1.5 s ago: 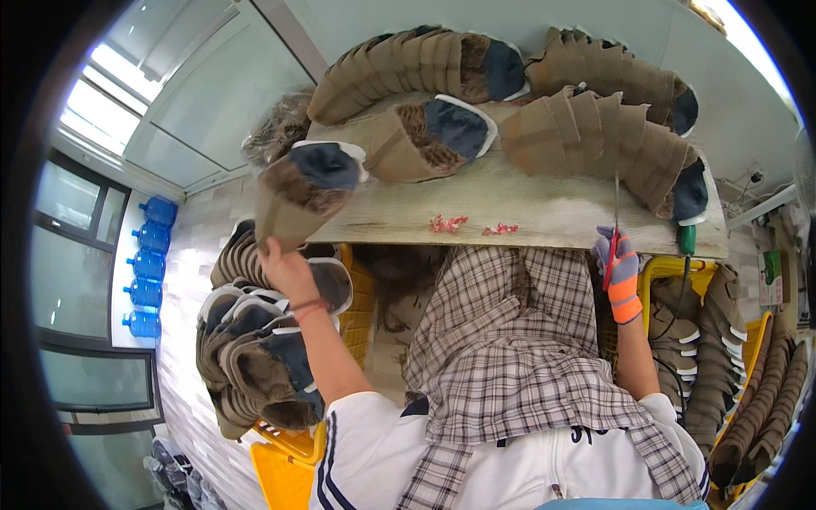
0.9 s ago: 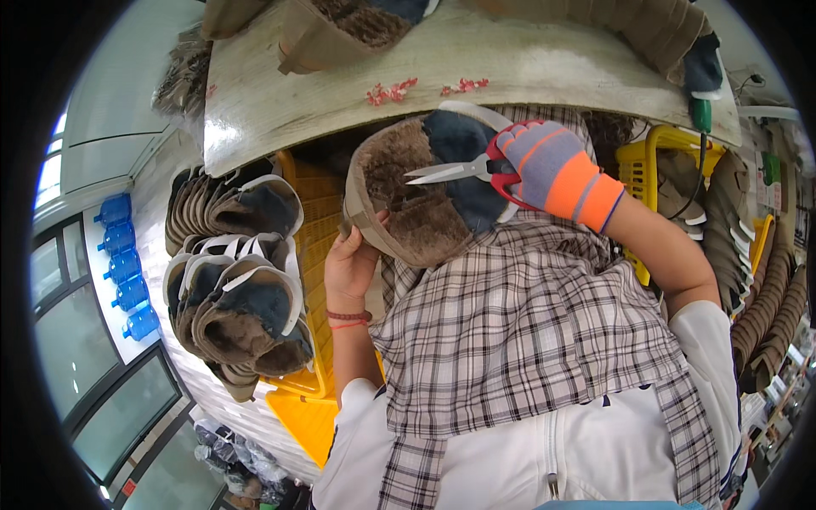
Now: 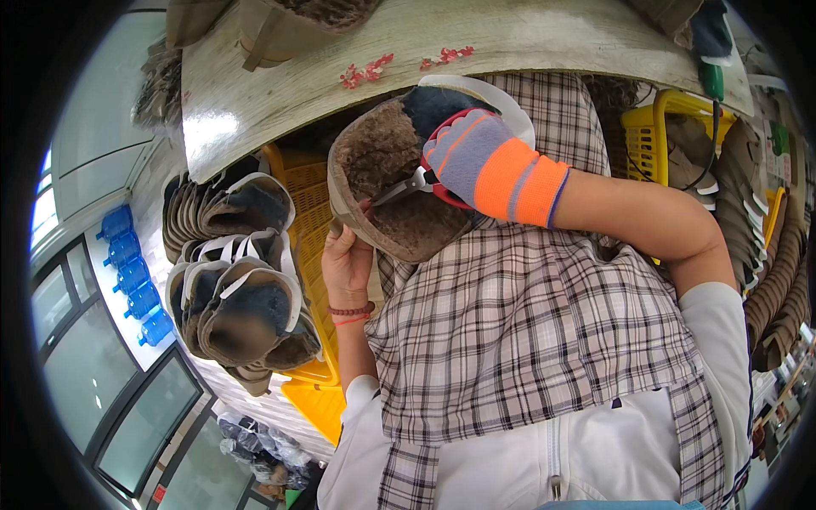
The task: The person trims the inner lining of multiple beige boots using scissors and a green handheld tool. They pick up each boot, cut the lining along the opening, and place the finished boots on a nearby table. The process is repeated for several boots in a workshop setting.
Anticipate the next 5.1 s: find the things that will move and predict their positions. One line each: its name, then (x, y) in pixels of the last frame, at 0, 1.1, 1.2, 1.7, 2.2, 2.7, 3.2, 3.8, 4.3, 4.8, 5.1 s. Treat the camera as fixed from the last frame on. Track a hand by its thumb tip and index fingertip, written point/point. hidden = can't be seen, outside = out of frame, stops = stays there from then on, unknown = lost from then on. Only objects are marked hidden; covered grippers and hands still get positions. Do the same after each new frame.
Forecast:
beige fur-lined boot upper: (408, 172) (409, 174) (408, 174) (406, 179) (409, 177) (410, 173) (672, 27) (679, 8) (701, 25) stops
beige fur-lined boot upper: (303, 23) (303, 23) (303, 23) (303, 23) (303, 23) (303, 23) (303, 23) (303, 23) outside (319, 117) (414, 169)
stack of nested beige boot uppers: (669, 15) (669, 15) (669, 15) (669, 15) (669, 15) (669, 15) (669, 15) outside outside stops
red-handled scissors: (421, 180) (465, 172) (463, 178) (453, 182) (452, 186) (492, 118) (704, 62) outside (731, 80) (570, 69) (467, 145)
left hand: (346, 227)/(349, 202) (352, 230)/(350, 206) (351, 231)/(348, 206) (354, 235)/(347, 205) (355, 237)/(346, 205) (327, 226)/(334, 192) (532, 18)/outside outside (251, 65)/(252, 69) (272, 206)/(277, 181) (348, 230)/(355, 202)
right hand: (445, 184)/(448, 157) (488, 201)/(503, 156) (485, 205)/(504, 158) (479, 220)/(506, 164) (474, 221)/(501, 168) (488, 161)/(492, 123) (646, 60)/(672, 49) outside (723, 65)/(710, 52) (552, 101)/(560, 57) (498, 153)/(497, 125)

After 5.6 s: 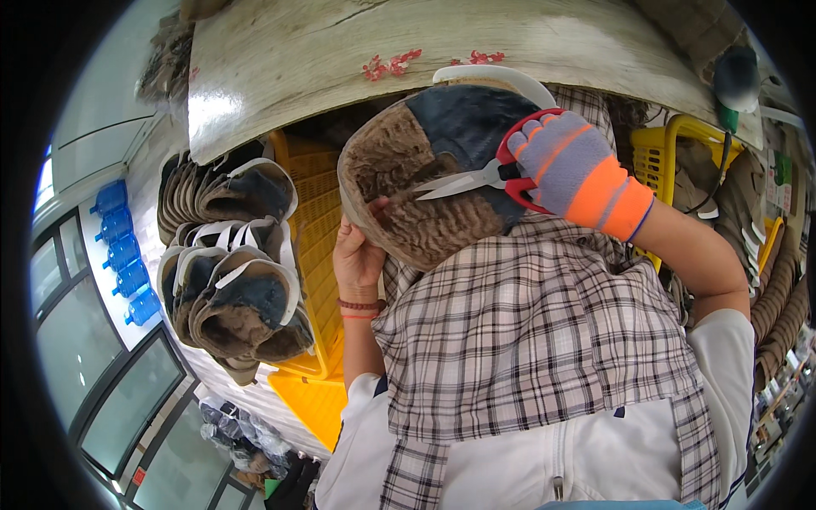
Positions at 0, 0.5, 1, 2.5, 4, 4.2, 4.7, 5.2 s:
beige fur-lined boot upper: (427, 172) (431, 165) (438, 160) (437, 157) (773, 131) (734, 74) outside outside
stack of nested beige boot uppers: (689, 23) (689, 23) (689, 23) (689, 23) (689, 23) outside outside outside
red-handled scissors: (493, 175) (487, 185) (472, 197) (464, 198) hidden hidden hidden (742, 103)
left hand: (355, 229)/(362, 199) (358, 227)/(363, 197) (360, 227)/(366, 195) (305, 186)/(360, 153) outside outside outside (264, 79)/(261, 73)
right hand: (523, 181)/(521, 151) (514, 191)/(515, 159) (491, 202)/(506, 175) (486, 213)/(492, 200) (749, 67)/(760, 77) (702, 33)/(702, 16) outside (681, 69)/(682, 75)

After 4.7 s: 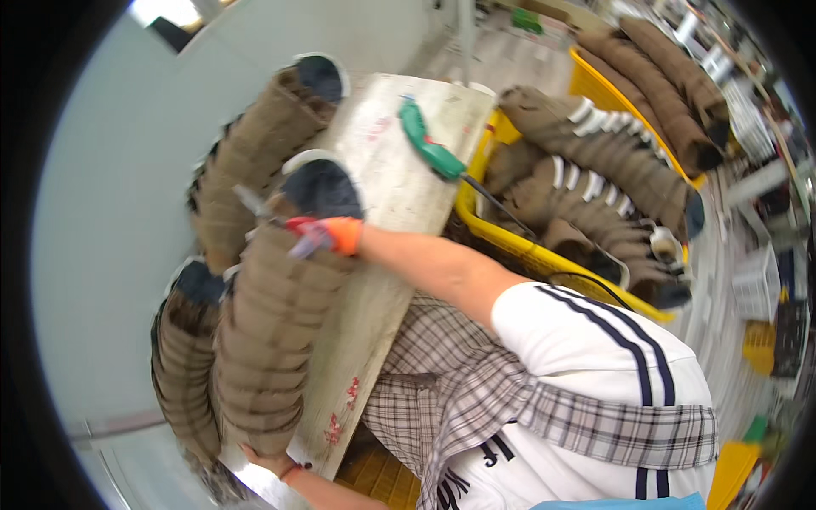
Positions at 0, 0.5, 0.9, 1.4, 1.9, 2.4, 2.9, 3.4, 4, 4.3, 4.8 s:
red-handled scissors: (283, 221) (399, 214) (511, 125) (566, 223) (626, 131) (306, 388) (364, 203) (370, 220) stops
beige fur-lined boot upper: (580, 251) (580, 251) (580, 251) (567, 242) (573, 141) (403, 377) (383, 408) (360, 434) (333, 428) (344, 439) (357, 448)
green handheld electric cutter: (427, 143) (427, 143) (427, 143) (427, 143) (427, 143) (427, 143) (427, 143) (402, 136) (387, 235) (394, 419) (416, 433)
left hand: (243, 444)/(241, 424) (297, 473)/(292, 470) (322, 454)/(315, 450) (332, 446)/(325, 442) (332, 424)/(322, 416) (387, 433)/(387, 418) (416, 454)/(409, 446) outside/(343, 491) (319, 507)/(306, 489) outside/(316, 496) outside/(325, 498)
right hand: (298, 235)/(285, 230) (388, 231)/(397, 219) (477, 104)/(480, 109) (566, 239)/(576, 223) (618, 127)/(620, 117) (351, 327)/(339, 319) (386, 182)/(393, 174) (414, 149)/(420, 135) (417, 235)/(411, 213) (441, 378)/(402, 350) (458, 391)/(418, 374)

